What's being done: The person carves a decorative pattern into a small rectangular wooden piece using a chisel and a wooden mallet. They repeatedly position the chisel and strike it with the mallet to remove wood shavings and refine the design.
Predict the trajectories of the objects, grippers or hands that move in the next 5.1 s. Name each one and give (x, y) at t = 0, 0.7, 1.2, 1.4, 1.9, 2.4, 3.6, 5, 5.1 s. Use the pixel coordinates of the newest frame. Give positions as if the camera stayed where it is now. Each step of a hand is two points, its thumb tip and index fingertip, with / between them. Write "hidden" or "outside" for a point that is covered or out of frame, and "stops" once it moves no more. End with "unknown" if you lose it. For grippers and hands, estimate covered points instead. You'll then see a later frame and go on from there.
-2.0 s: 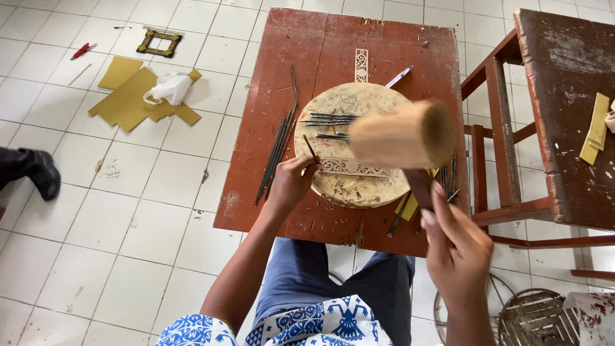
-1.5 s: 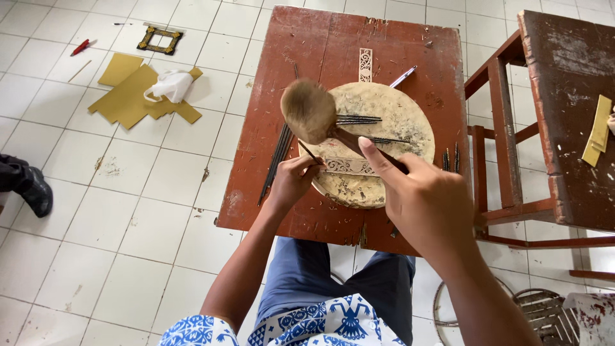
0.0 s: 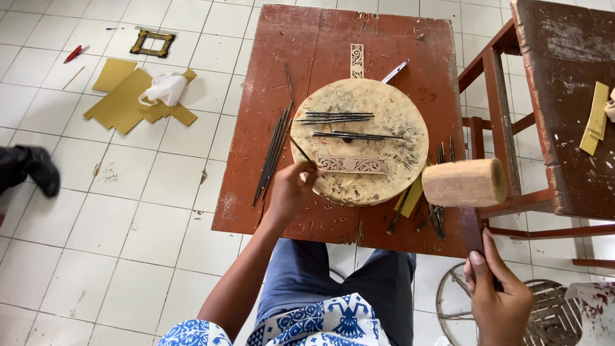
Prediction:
wooden mallet: (467, 200) (481, 223) (469, 232) (464, 235) (448, 242) (410, 249) (418, 255) stops
thin metal chisel: (305, 156) (335, 152) (360, 136) (365, 132) (317, 130) (305, 131) (319, 116) (286, 152) (286, 165)
left hand: (324, 174)/(318, 170) (337, 171)/(334, 167) (360, 155)/(361, 147) (365, 156)/(364, 151) (324, 159)/(318, 156) (319, 160)/(314, 156) (332, 156)/(330, 148) (290, 175)/(287, 169) (288, 170)/(289, 170)
right hand: (473, 257)/(487, 234) (481, 274)/(496, 254) (471, 282)/(483, 262) (465, 282)/(478, 265) (449, 286)/(462, 269) (411, 294)/(421, 277) (416, 300)/(427, 282) stops

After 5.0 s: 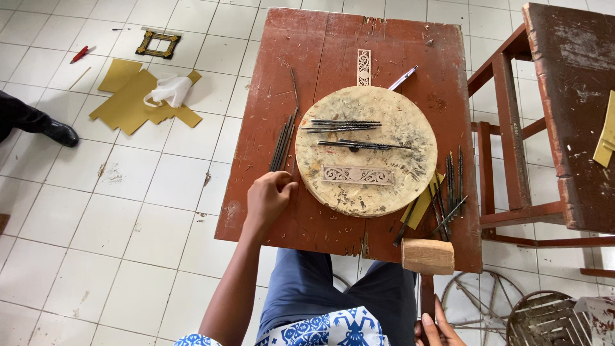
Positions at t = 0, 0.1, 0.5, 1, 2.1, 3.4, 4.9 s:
thin metal chisel: (292, 173) (290, 192) stops
thin metal chisel: hidden hidden hidden hidden hidden (341, 117) (351, 144)
left hand: (294, 185)/(292, 179) (293, 180)/(294, 180) (272, 182)/(271, 177) (273, 184)/(270, 179) (283, 164)/(291, 155) (322, 147)/(327, 145) (340, 133)/(342, 131)

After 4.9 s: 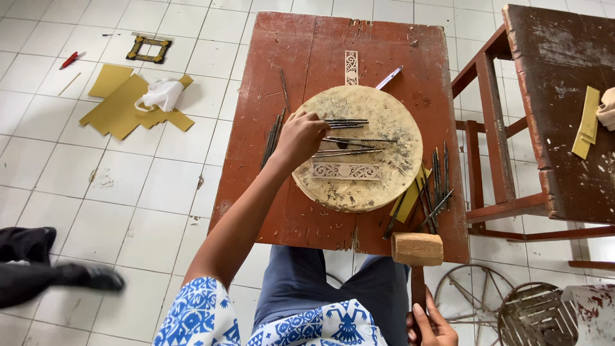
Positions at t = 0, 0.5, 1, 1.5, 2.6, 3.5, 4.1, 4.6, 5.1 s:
thin metal chisel: hidden (360, 144) (355, 120) (288, 129) (357, 144) stops
thin metal chisel: hidden hidden hidden hidden (342, 127) (325, 126) (321, 117) (295, 135) (297, 135)
left hand: (328, 130)/(329, 128) (332, 136)/(339, 138) (330, 128)/(336, 128) (308, 158)/(301, 160) (337, 138)/(338, 132) (289, 127)/(293, 124) (294, 142)/(296, 145) (316, 169)/(314, 168) (314, 165)/(308, 162)

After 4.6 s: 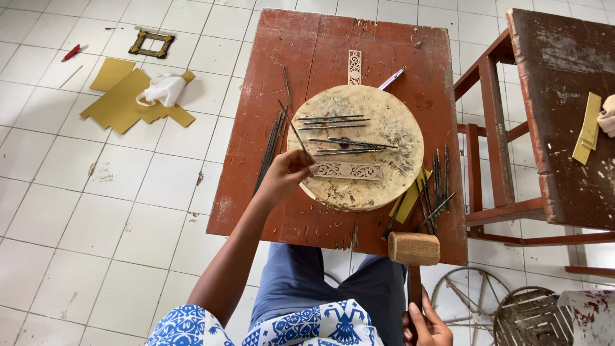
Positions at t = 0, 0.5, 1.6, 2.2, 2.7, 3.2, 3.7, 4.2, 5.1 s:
wooden mallet: (414, 261) (414, 261) (414, 261) (430, 214) (340, 118) (377, 131) (423, 183) (442, 215) (441, 240)
thin metal chisel: (297, 134) (299, 133) (304, 141) (304, 147) (313, 154) (277, 132) (346, 136) hidden hidden
thin metal chisel: hidden hidden hidden hidden hidden hidden (333, 123) (334, 120) (296, 135)
left hand: (317, 168)/(315, 167) (315, 163)/(309, 161) (315, 165)/(312, 162) (314, 166)/(313, 164) (314, 167)/(315, 164) (301, 158)/(301, 156) (329, 132)/(330, 130) (306, 118)/(314, 119) (308, 164)/(306, 155)
right hand: (411, 306)/(422, 287) (412, 306)/(421, 286) (412, 305)/(422, 286) (433, 271)/(443, 246) (390, 175)/(379, 147) (413, 195)/(416, 165) (442, 243)/(454, 211) (459, 268)/(471, 245) (451, 290)/(463, 268)

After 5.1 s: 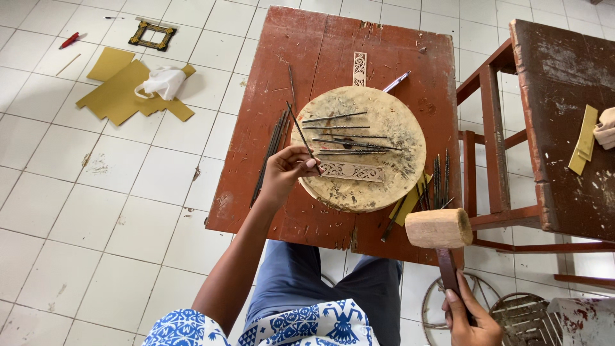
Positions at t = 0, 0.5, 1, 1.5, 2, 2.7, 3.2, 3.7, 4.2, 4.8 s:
wooden mallet: (441, 243) (439, 247) (435, 248) (432, 245) (346, 126) (346, 123) (413, 144) (444, 234) (439, 263) (438, 272)
thin metal chisel: (302, 134) (311, 140) (309, 142) (308, 143) (314, 147) (317, 155) (309, 151) (347, 154) (347, 154) hidden
thin metal chisel: hidden hidden hidden hidden hidden hidden hidden hidden (341, 137) (324, 128)
left hand: (313, 163)/(311, 154) (316, 161)/(316, 154) (317, 162)/(314, 156) (317, 163)/(314, 157) (317, 162)/(315, 155) (314, 165)/(315, 160) (313, 165)/(313, 161) (322, 164)/(336, 160) (340, 132)/(348, 135) (326, 129)/(325, 123)
right hand: (450, 293)/(462, 272) (447, 295)/(457, 276) (443, 295)/(454, 277) (441, 292)/(452, 273) (395, 171)/(377, 149) (394, 174)/(382, 141) (432, 211)/(442, 180) (438, 284)/(454, 263) (435, 309)/(448, 294) (435, 317)/(446, 301)

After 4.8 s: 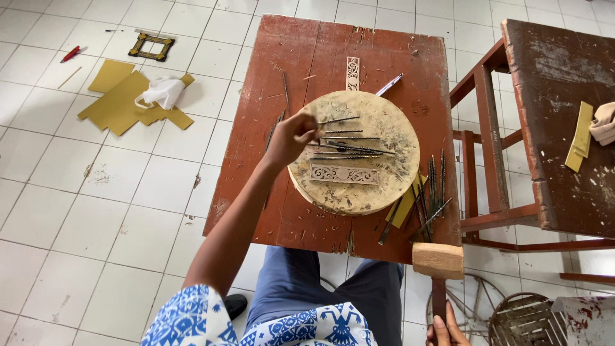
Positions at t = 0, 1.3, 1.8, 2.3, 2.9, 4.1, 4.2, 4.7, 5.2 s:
wooden mallet: (438, 273) (439, 273) (441, 275) (449, 231) (368, 130) (420, 181) (423, 191) (426, 253) (433, 269)
thin metal chisel: (318, 133) (305, 145) (305, 145) (327, 159) (326, 156) (284, 139) (291, 141) (291, 129) (360, 137)
left hand: (320, 134)/(318, 128) (313, 163)/(309, 161) (313, 163)/(308, 162) (320, 166)/(323, 160) (316, 163)/(321, 160) (307, 155)/(303, 155) (312, 158)/(307, 157) (304, 145)/(305, 139) (339, 138)/(345, 139)
right hand: (436, 319)/(447, 302) (435, 319)/(447, 304) (437, 321)/(448, 302) (449, 281)/(464, 261) (399, 189)/(399, 156) (434, 241)/(443, 213) (438, 246)/(447, 222) (424, 301)/(437, 281) (428, 317)/(440, 298)

